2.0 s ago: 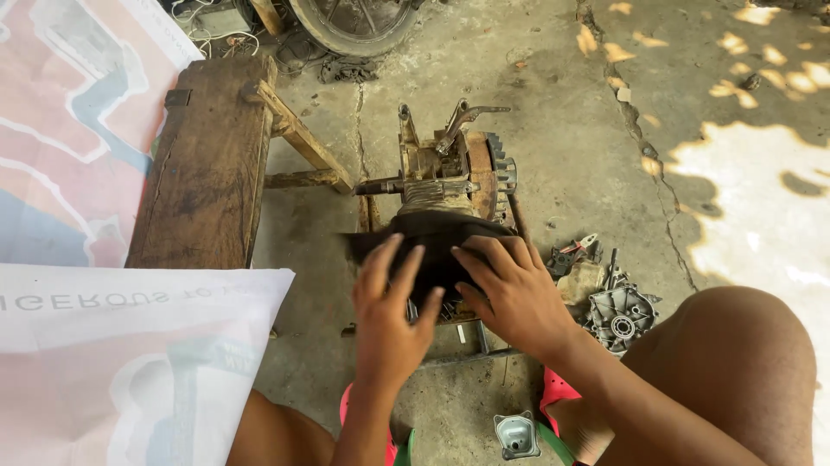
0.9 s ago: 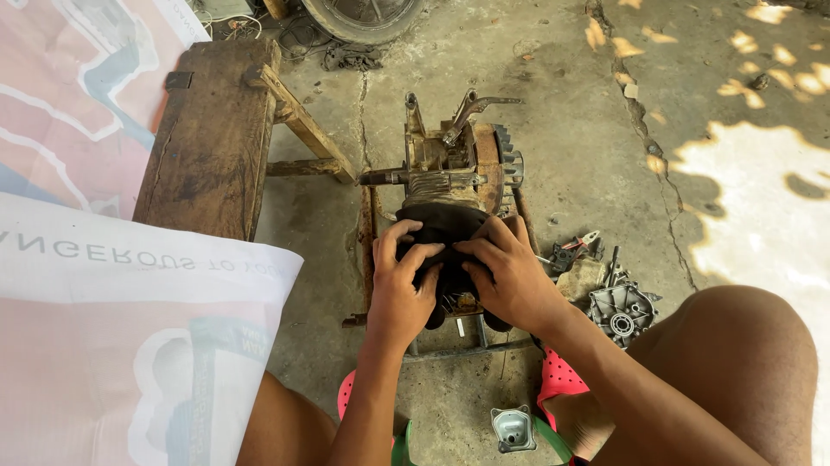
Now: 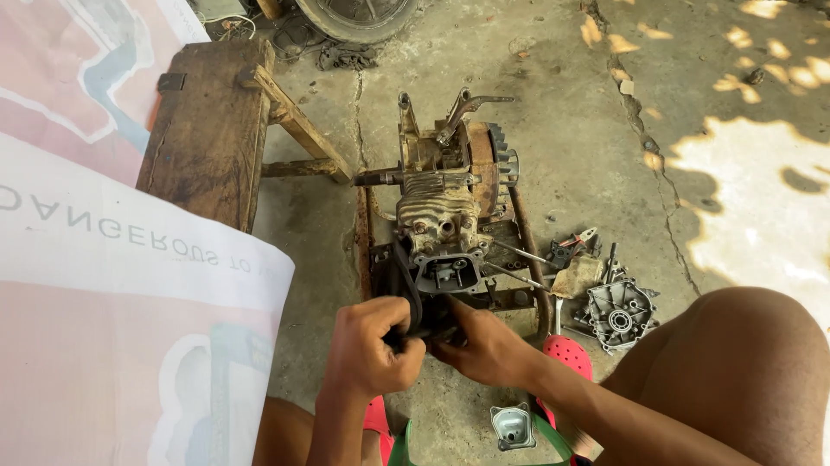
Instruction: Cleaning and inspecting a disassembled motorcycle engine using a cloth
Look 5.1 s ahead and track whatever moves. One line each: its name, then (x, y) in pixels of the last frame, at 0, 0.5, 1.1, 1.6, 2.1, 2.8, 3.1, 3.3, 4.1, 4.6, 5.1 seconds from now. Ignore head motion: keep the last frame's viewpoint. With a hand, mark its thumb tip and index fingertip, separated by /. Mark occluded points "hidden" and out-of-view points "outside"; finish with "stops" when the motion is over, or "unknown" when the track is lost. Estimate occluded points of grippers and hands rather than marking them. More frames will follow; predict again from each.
black cloth: (418, 308) (390, 376) (432, 304) (444, 290) (449, 288) (449, 286) (446, 304) (430, 338) (447, 308) (442, 280) (453, 282)
left hand: (408, 339)/(397, 341) (357, 385)/(382, 345) (422, 298)/(406, 307) (429, 268)/(413, 278) (430, 265)/(417, 275) (431, 269)/(419, 278) (431, 284)/(414, 288) (402, 321)/(389, 323) (421, 329)/(408, 325) (442, 325)/(443, 299) (478, 330)/(458, 285)
right hand: (441, 352)/(432, 319) (433, 404)/(449, 392) (468, 312)/(487, 297) (454, 309)/(470, 295) (451, 311)/(464, 295) (461, 318)/(469, 298) (454, 346)/(460, 329) (470, 362)/(471, 341) (449, 390)/(448, 314) (452, 350)/(434, 280) (457, 344)/(445, 277)

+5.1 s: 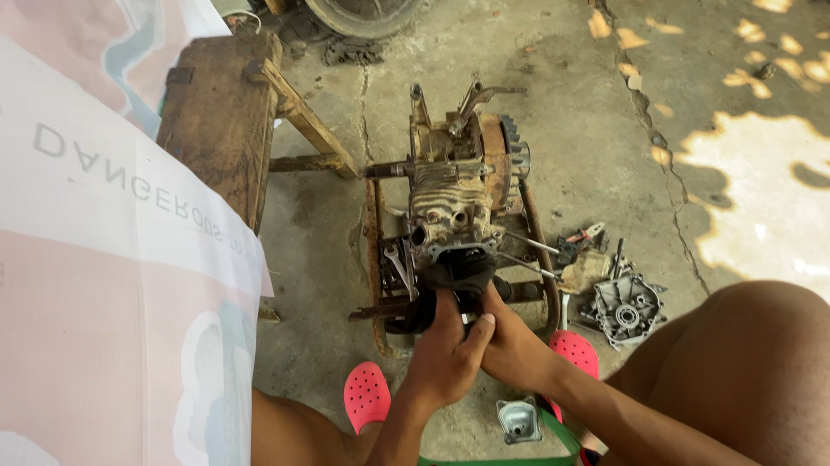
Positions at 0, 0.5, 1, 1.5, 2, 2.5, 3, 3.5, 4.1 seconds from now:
black cloth: (456, 277) (447, 276) (451, 271) (454, 271) (465, 339) (451, 280) (455, 287) stops
left hand: (483, 324)/(461, 280) (480, 312)/(451, 286) (450, 288)/(446, 293) (436, 267)/(446, 304) (448, 305)/(449, 330) (454, 321)/(439, 290) (463, 311)/(459, 292) (465, 321)/(456, 295) (463, 316)/(458, 312)
right hand: (462, 338)/(449, 272) (482, 328)/(459, 299) (477, 291)/(469, 284) (458, 277)/(480, 293) (471, 320)/(490, 333) (471, 328)/(450, 280) (477, 310)/(463, 301) (491, 323)/(469, 256) (464, 311)/(459, 307)

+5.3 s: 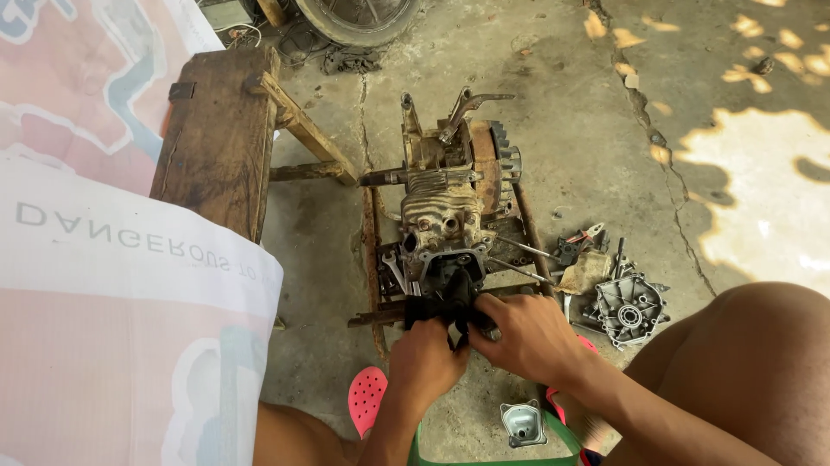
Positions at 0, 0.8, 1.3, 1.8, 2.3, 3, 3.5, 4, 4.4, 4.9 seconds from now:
black cloth: (449, 306) (459, 334) (462, 299) (480, 300) (494, 333) (447, 319) (440, 302) (465, 315) (447, 313) (471, 305)
left hand: (462, 346)/(450, 338) (431, 321)/(416, 337) (453, 287)/(444, 284) (484, 301)/(479, 306) (465, 323)/(449, 303) (436, 346)/(445, 330) (429, 341)/(432, 328) (442, 347)/(442, 334) (445, 353)/(441, 348) (439, 348)/(436, 333)
right hand: (476, 329)/(484, 314) (495, 315)/(508, 315) (474, 291)/(478, 308) (492, 309)/(518, 333) (494, 311)/(502, 337) (449, 355)/(448, 336) (447, 343)/(444, 316) (473, 332)/(487, 322) (454, 344)/(456, 323) (478, 335)/(492, 323)

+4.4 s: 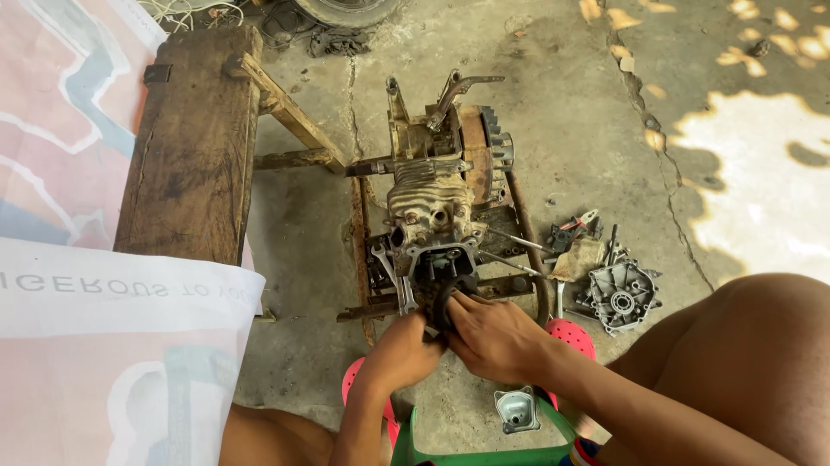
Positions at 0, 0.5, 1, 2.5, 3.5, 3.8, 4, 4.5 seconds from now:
black cloth: (442, 304) (467, 295) (465, 286) (484, 283) (493, 294) (496, 332) (417, 330) (435, 295)
left hand: (442, 345)/(437, 339) (435, 340)/(432, 325) (432, 318)/(396, 255) (444, 318)/(400, 256) (453, 357)/(421, 315) (463, 370)/(484, 338) (373, 334)/(397, 272) (409, 264)/(421, 255)
right hand: (451, 336)/(452, 315) (475, 326)/(489, 313) (464, 319)/(476, 307) (503, 280)/(515, 277) (512, 281)/(548, 296) (518, 313)/(532, 304) (520, 265)/(535, 265) (493, 269)/(501, 254)

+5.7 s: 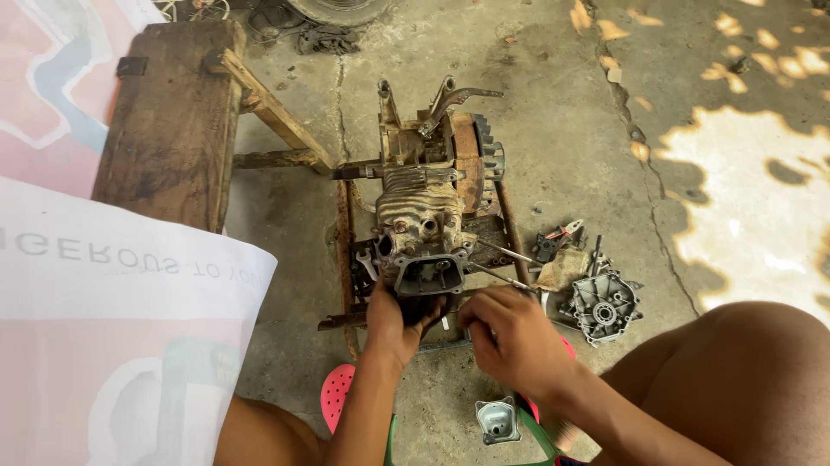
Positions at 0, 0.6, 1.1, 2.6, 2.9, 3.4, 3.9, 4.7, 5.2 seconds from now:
black cloth: (420, 308) (442, 324) (458, 293) (504, 324) (485, 347) (351, 314) (319, 257) (306, 289) (361, 350)
left hand: (395, 274)/(412, 264) (414, 317)/(408, 315) (423, 291)/(419, 294) (450, 319)/(445, 336) (494, 382)/(504, 349) (297, 262)/(298, 238) (354, 190)/(392, 177) (252, 208)/(271, 206) (245, 287)/(284, 278)
right hand: (479, 325)/(465, 326) (450, 331)/(438, 299) (474, 246)/(455, 247) (507, 306)/(511, 304) (495, 360)/(466, 336) (511, 262)/(499, 257) (440, 251)/(472, 213) (445, 255)/(474, 217) (437, 365)/(420, 348)

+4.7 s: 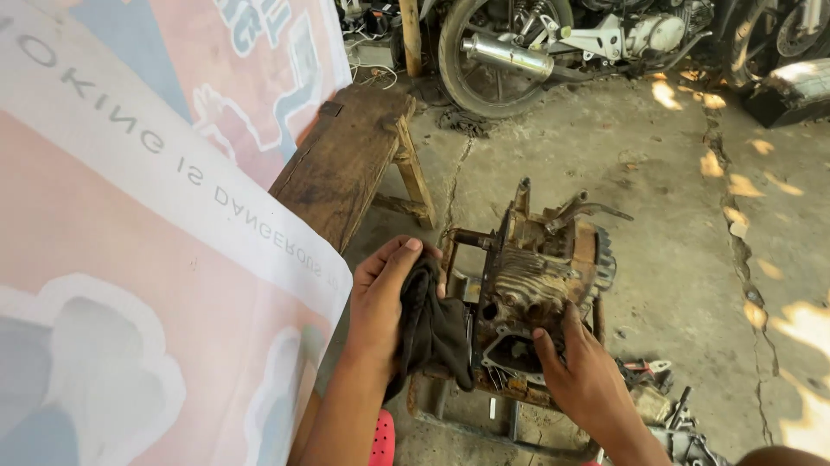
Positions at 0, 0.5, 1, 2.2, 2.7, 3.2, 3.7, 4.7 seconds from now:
black cloth: (432, 330) (465, 404) (549, 414) (539, 384) (540, 403) (499, 387) outside (529, 407)
left hand: (412, 248)/(426, 251) (415, 320)/(446, 322) (547, 461)/(543, 388) (535, 438)/(535, 402) (463, 384)/(465, 352) (462, 401)/(445, 320) (444, 463)/(428, 459) (499, 393)/(508, 349)
right hand: (542, 337)/(575, 308) (514, 443)/(499, 420) (551, 443)/(522, 411) (530, 419)/(534, 410) (651, 356)/(615, 357) (597, 408)/(582, 358) (646, 453)/(608, 402) (583, 433)/(534, 371)

